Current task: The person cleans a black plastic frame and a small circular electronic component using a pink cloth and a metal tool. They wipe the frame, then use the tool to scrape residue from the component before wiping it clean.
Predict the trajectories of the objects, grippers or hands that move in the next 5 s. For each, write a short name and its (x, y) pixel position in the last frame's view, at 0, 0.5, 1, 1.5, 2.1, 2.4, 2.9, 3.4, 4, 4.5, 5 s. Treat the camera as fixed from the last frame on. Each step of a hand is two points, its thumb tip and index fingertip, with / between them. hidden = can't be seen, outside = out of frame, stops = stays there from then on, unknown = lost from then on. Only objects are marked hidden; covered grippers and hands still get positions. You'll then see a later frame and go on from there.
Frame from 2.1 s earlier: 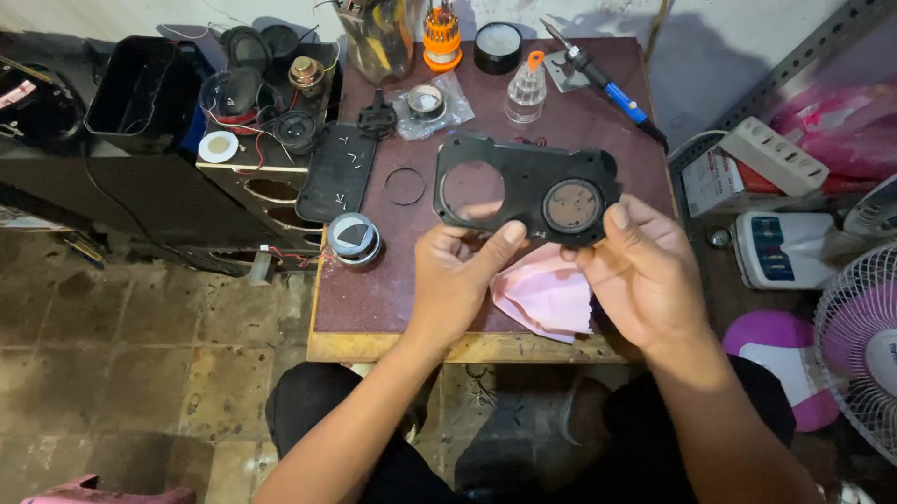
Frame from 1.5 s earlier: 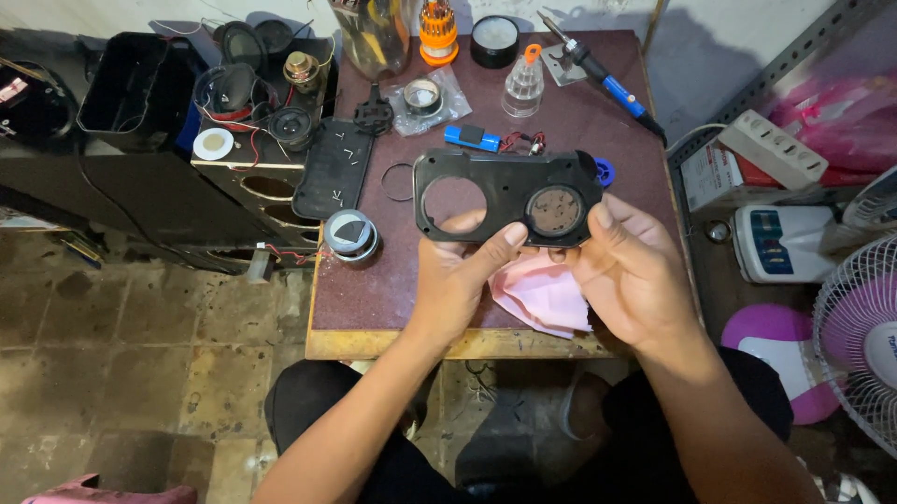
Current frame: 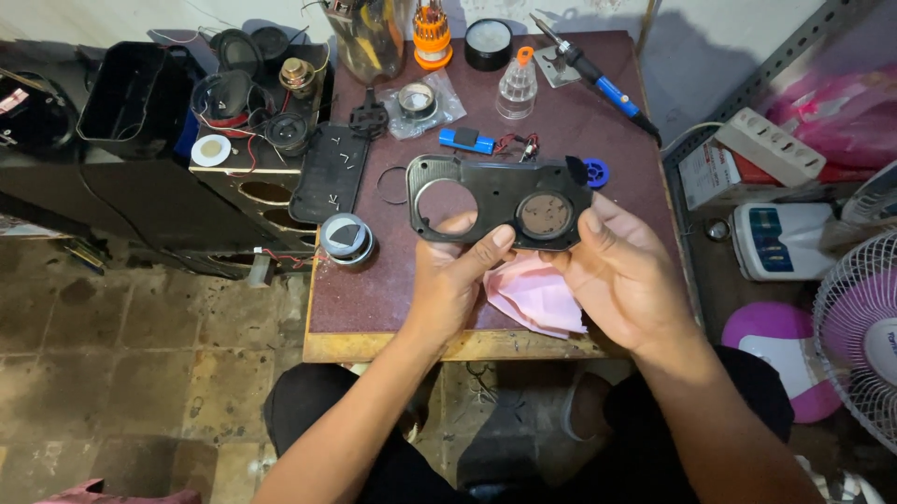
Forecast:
black plastic frame with two round holes: (498, 202) (498, 202) (498, 202) (496, 201) (498, 201) (505, 204) (500, 201) (493, 198) (494, 198) (512, 177) (506, 179)
small round black-rimmed disc: (544, 216) (545, 216) (545, 215) (543, 215) (544, 215) (552, 219) (547, 213) (539, 215) (541, 214) (553, 183) (542, 181)
left hand: (515, 228)/(514, 228) (512, 230)/(514, 228) (519, 222)/(519, 221) (511, 226)/(510, 226) (513, 222)/(511, 223) (522, 229)/(518, 227) (515, 229)/(503, 219) (507, 227)/(499, 224) (507, 228)/(495, 224) (465, 215)/(437, 172) (468, 185)/(452, 147)
right hand: (584, 213)/(550, 192) (587, 215)/(554, 206) (583, 210)/(549, 208) (585, 213)/(551, 209) (567, 223)/(547, 203) (541, 212)/(548, 211) (609, 199)/(570, 235) (580, 224)/(554, 227) (573, 218)/(548, 204) (574, 188)/(561, 181) (557, 184)/(550, 178)

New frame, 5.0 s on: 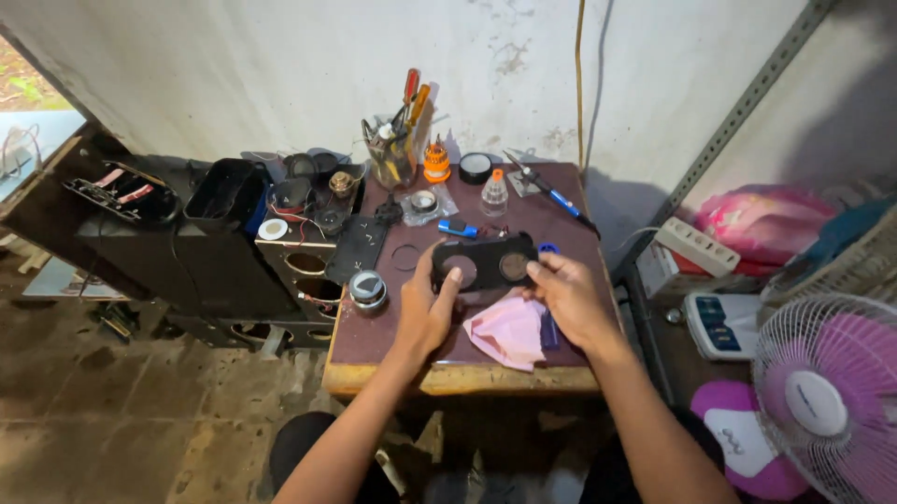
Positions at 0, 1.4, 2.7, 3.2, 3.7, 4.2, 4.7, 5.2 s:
black plastic frame with two round holes: (485, 263) (479, 304) (441, 299) (451, 307) (455, 309) (429, 310) (487, 332) (660, 254)
small round black-rimmed disc: (514, 266) (512, 310) (462, 329) (473, 340) (472, 345) (506, 340) (496, 346) (486, 353)
pink cloth: (507, 330) (507, 330) (510, 376) (622, 358) (581, 351) stops
left hand: (453, 270)/(441, 238) (468, 322)/(419, 257) (433, 317)/(431, 289) (447, 328)/(449, 293) (449, 327)/(454, 296) (430, 336)/(429, 307) (482, 366)/(488, 342) (576, 393)/(574, 338)
right hand: (528, 267)/(522, 262) (531, 306)/(525, 295) (533, 372)/(525, 373) (673, 340)/(648, 327) (490, 346)/(500, 329) (518, 340)/(525, 339) (524, 368)/(523, 343) (678, 275)/(683, 268)

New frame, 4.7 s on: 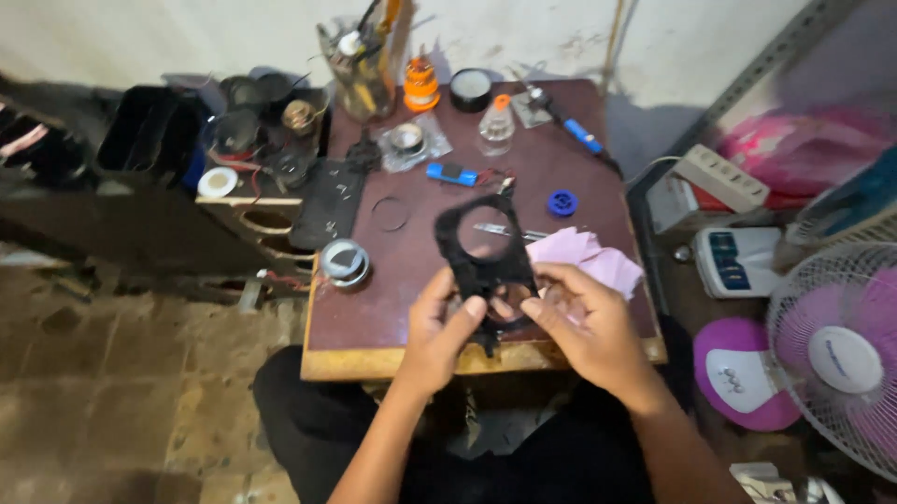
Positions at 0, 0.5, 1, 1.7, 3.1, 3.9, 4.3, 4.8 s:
black plastic frame with two round holes: (489, 266) (669, 179) (508, 184) (412, 217) stops
small round black-rimmed disc: (501, 275) (491, 282) (481, 289) (481, 289) (496, 284) (478, 282) (473, 267) (470, 263)
pink cloth: (591, 263) (591, 263) (591, 263) (591, 263) (618, 233) (600, 222) stops
slim metal utility knife: (527, 235) (527, 235) (527, 235) (527, 235) (527, 235) (529, 234) (545, 201) (512, 266)
left hand: (485, 300)/(490, 276) (583, 325)/(581, 269) (497, 313)/(503, 306) (477, 319)/(485, 318) (478, 286)/(465, 247) (469, 284)/(476, 253) (474, 290)/(468, 275) (474, 288)/(461, 262)
right hand: (528, 301)/(527, 276) (690, 200)/(694, 192) (533, 204)/(533, 178) (456, 205)/(457, 193) (638, 210)/(633, 187) (531, 239)/(537, 226) (542, 205)/(549, 188) (516, 277)/(498, 261)

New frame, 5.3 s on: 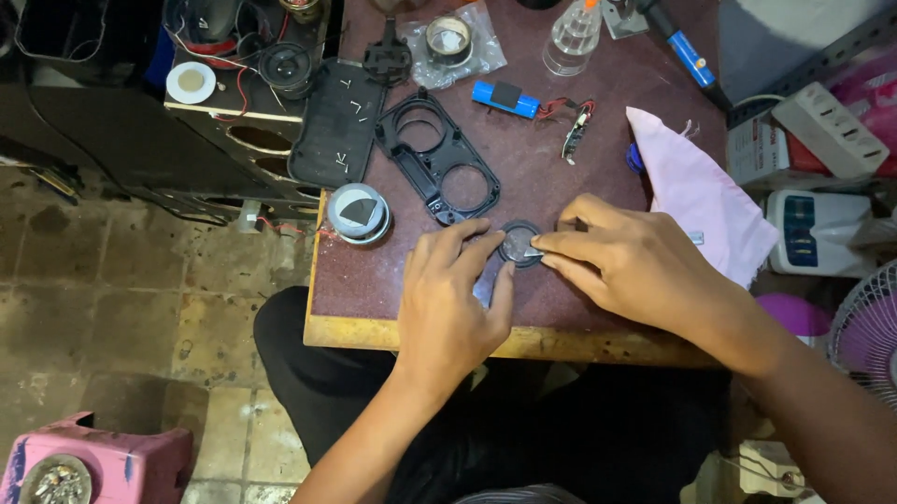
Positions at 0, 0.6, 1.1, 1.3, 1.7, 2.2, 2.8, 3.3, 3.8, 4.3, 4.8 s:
slim metal utility knife: (589, 248) (575, 249) (573, 249) (572, 250) (577, 253) (569, 258) (571, 260) (568, 262) stops
left hand: (507, 266)/(501, 234) (504, 264)/(503, 238) (505, 263)/(506, 236) (506, 264)/(507, 238) (513, 279)/(519, 243) stops
right hand: (549, 256)/(536, 239) (541, 249)/(536, 249) (541, 255)/(546, 256) (542, 257)/(546, 259) (544, 255)/(546, 260) (536, 262)/(533, 261) stops

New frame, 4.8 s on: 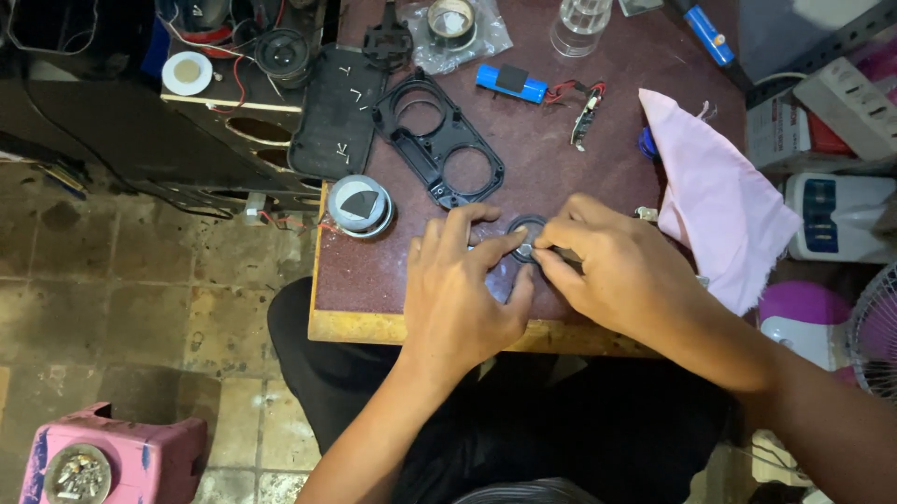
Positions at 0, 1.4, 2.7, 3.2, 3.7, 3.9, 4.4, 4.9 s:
left hand: (526, 275)/(524, 238) (523, 277)/(522, 238) (525, 276)/(524, 237) (533, 284)/(535, 254) stops
right hand: (547, 253)/(546, 250) (542, 248)/(539, 248) (543, 250)/(542, 251) (554, 240)/(553, 241) (555, 237)/(563, 248) (559, 236)/(567, 254) (550, 236)/(560, 252) (543, 238)/(556, 248)

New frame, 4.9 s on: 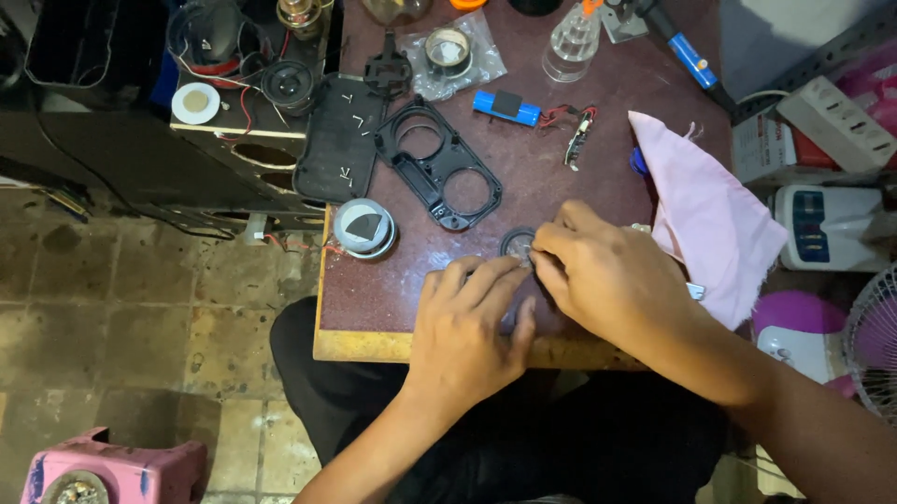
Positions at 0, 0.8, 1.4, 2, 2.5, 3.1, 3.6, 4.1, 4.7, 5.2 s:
slim metal utility knife: (563, 265) (568, 269) (568, 269) (559, 262) (565, 251) (604, 269) (599, 263) (600, 265) (603, 265) (596, 260)
right hand: (541, 255)/(554, 265) (552, 259)/(557, 271) (550, 259)/(558, 272) (542, 251)/(545, 261) (555, 256)/(560, 256) (554, 261)/(541, 265) (552, 248)/(530, 244) (551, 254)/(533, 247) (550, 256)/(532, 248) (545, 252)/(526, 242)

